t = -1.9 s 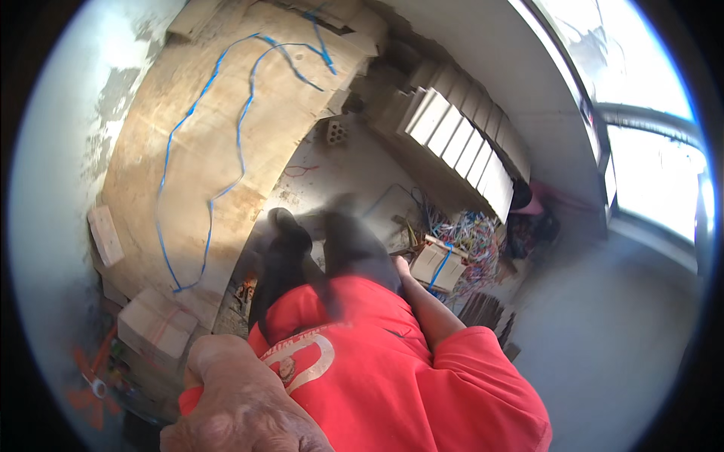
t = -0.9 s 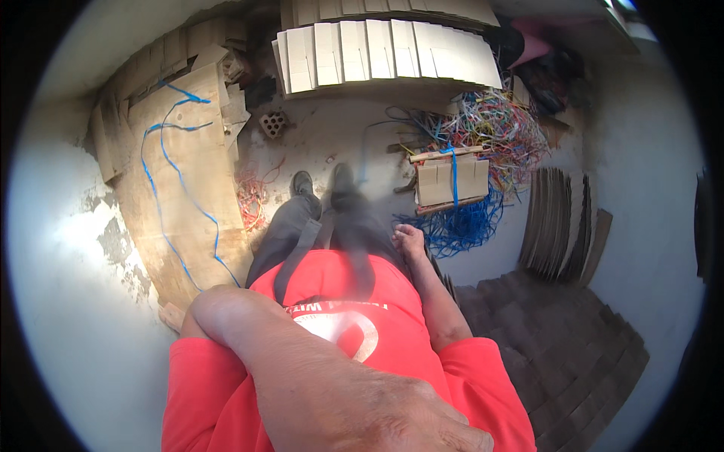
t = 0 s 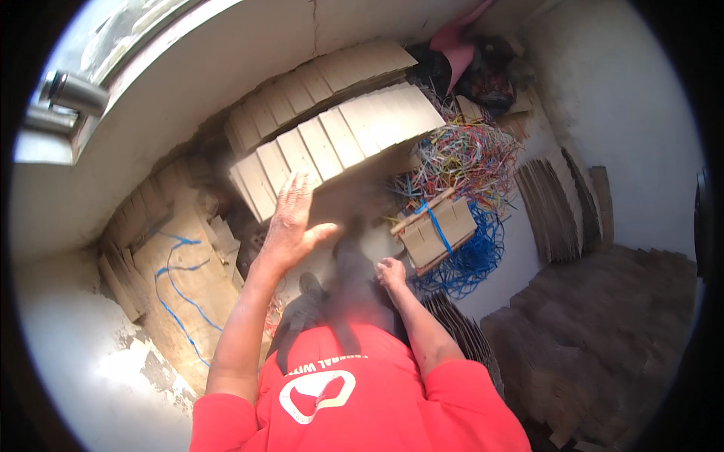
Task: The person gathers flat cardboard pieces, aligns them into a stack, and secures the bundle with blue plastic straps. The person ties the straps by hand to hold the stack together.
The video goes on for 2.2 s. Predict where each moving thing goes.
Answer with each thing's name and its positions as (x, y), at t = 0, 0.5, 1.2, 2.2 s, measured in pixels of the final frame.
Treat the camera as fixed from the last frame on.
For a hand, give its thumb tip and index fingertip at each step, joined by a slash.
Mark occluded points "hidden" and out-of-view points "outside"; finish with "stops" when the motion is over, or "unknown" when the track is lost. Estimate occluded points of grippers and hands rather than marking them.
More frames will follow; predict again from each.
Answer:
stack of flat cardboard sheets: (337, 147) (337, 147) (346, 142) (316, 142)
left hand: (334, 229)/(309, 173) (318, 148)/(306, 115) (316, 142)/(309, 116) (310, 133)/(294, 114)
right hand: (377, 265)/(379, 262) (359, 188)/(368, 191) (335, 167)/(357, 165) (343, 191)/(340, 190)

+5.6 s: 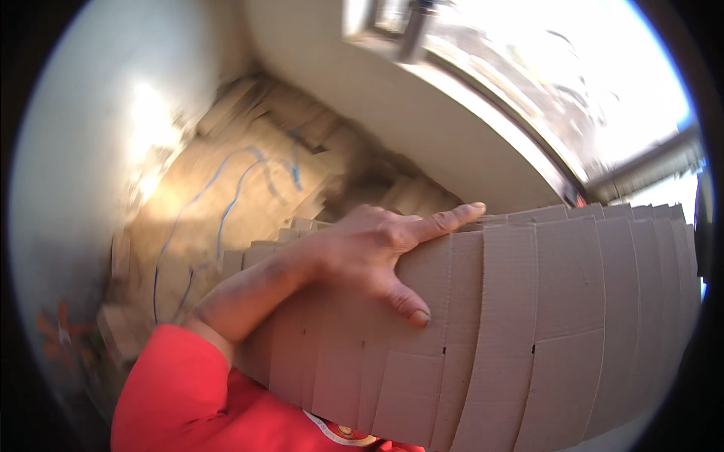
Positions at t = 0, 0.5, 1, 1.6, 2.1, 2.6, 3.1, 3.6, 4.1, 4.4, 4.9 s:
stack of flat cardboard sheets: (481, 322) (166, 249) (176, 231) (215, 237) (212, 231) (225, 240) (211, 226) (199, 220) (201, 217) (191, 210) (188, 214)
left hand: (421, 352)/(466, 230) (134, 283)/(144, 219) (142, 295)/(143, 283) (181, 303)/(193, 306) (181, 258)/(180, 267) (181, 264)/(180, 271) (184, 266)/(175, 277) (182, 264)/(178, 269) stops

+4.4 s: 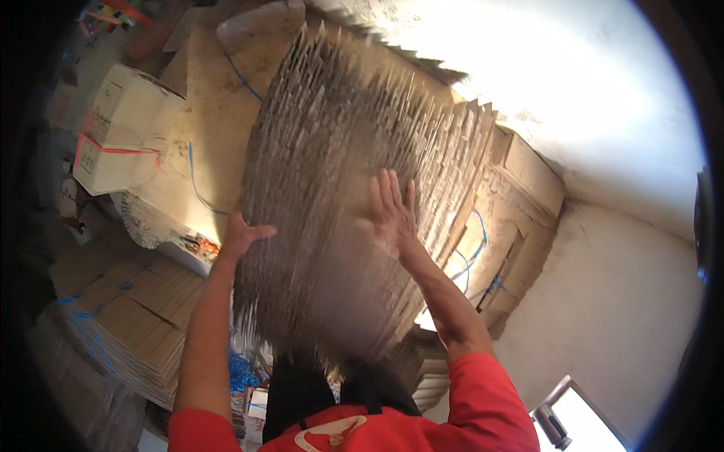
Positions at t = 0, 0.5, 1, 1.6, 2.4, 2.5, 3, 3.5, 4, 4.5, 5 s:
stack of flat cardboard sheets: (351, 201) (343, 198) (344, 197) (334, 197) (347, 204) (343, 205) (340, 205) (341, 205) (345, 202) (354, 201) (354, 202)
left hand: (271, 230)/(258, 193) (273, 234)/(255, 192) (269, 234)/(246, 191) (225, 199)/(211, 175) (237, 209)/(232, 175) (242, 213)/(238, 177) (250, 211)/(241, 181) (249, 216)/(211, 177) (237, 202)/(217, 171) (217, 189)/(203, 156) (262, 177)/(252, 145)
right hand: (358, 224)/(384, 175) (292, 220)/(294, 169) (257, 212)/(250, 167) (259, 209)/(254, 166) (260, 207)/(258, 165) (258, 208)/(256, 165) (266, 227)/(259, 184) (271, 231)/(264, 192) stops

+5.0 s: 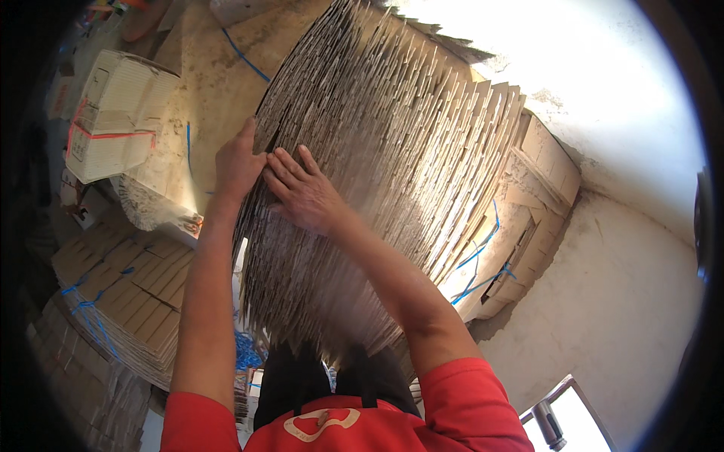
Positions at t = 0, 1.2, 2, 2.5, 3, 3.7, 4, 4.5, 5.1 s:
stack of flat cardboard sheets: (364, 181) (359, 177) (366, 179) (365, 180) (350, 181) (348, 185) (348, 184) (347, 184) (355, 189)
left hand: (263, 152)/(252, 118) (263, 158)/(246, 114) (285, 189)/(246, 131) (288, 196)/(249, 129) (266, 186)/(225, 119) (264, 183)/(226, 116) (263, 183)/(227, 116) (264, 181)/(229, 118) (279, 196)/(241, 126)
right hand: (274, 209)/(268, 170) (279, 210)/(273, 162) (281, 206)/(283, 153) (300, 189)/(302, 156) (307, 205)/(304, 171) (296, 160)/(339, 126) (303, 163)/(344, 126) (275, 161)/(313, 120) (281, 166)/(307, 125)

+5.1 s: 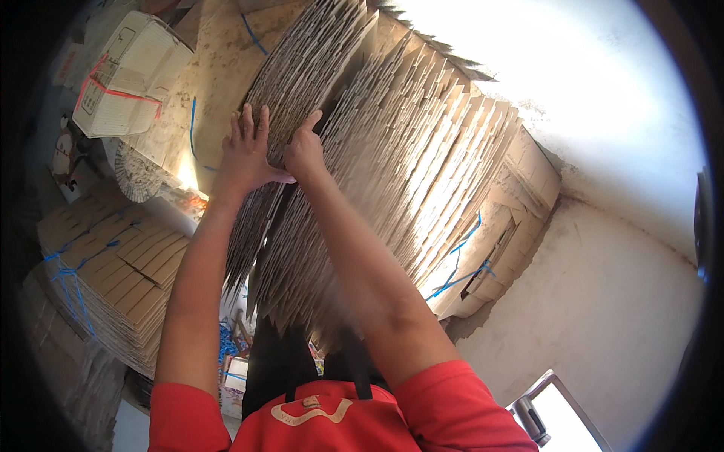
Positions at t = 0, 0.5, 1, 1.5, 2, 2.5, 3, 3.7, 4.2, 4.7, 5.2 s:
right hand: (291, 149)/(319, 112) (301, 163)/(318, 140) (333, 191)/(331, 182) (309, 175)/(348, 147) (314, 178)/(321, 150) (309, 149)/(315, 135) (325, 144)/(324, 146) (335, 180)/(374, 157) (294, 179)/(334, 152) (337, 189)/(349, 163) (343, 183)/(348, 156)

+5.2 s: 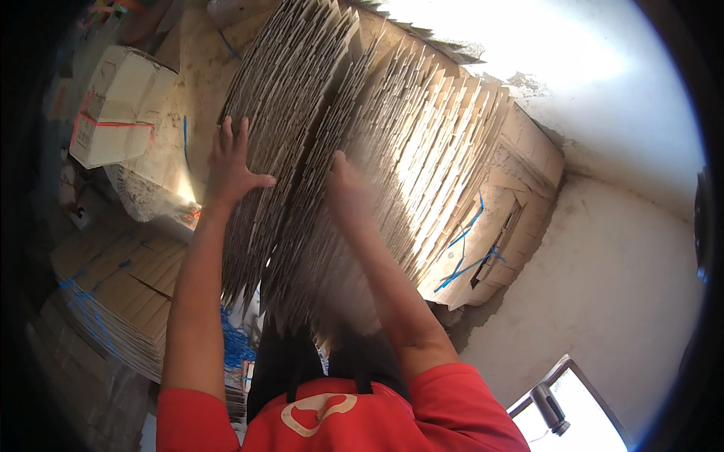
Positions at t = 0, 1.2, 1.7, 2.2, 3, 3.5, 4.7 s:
left hand: (271, 181)/(244, 119) (279, 180)/(249, 115) (277, 185)/(244, 122) (281, 182)/(248, 117) (265, 176)/(239, 115) (267, 177)/(240, 115) (270, 165)/(233, 112)
right hand: (338, 181)/(339, 155) (329, 163)/(361, 139) (310, 165)/(338, 132) (337, 182)/(358, 152) (316, 200)/(342, 179) (390, 215)/(389, 192) (333, 176)/(352, 169)

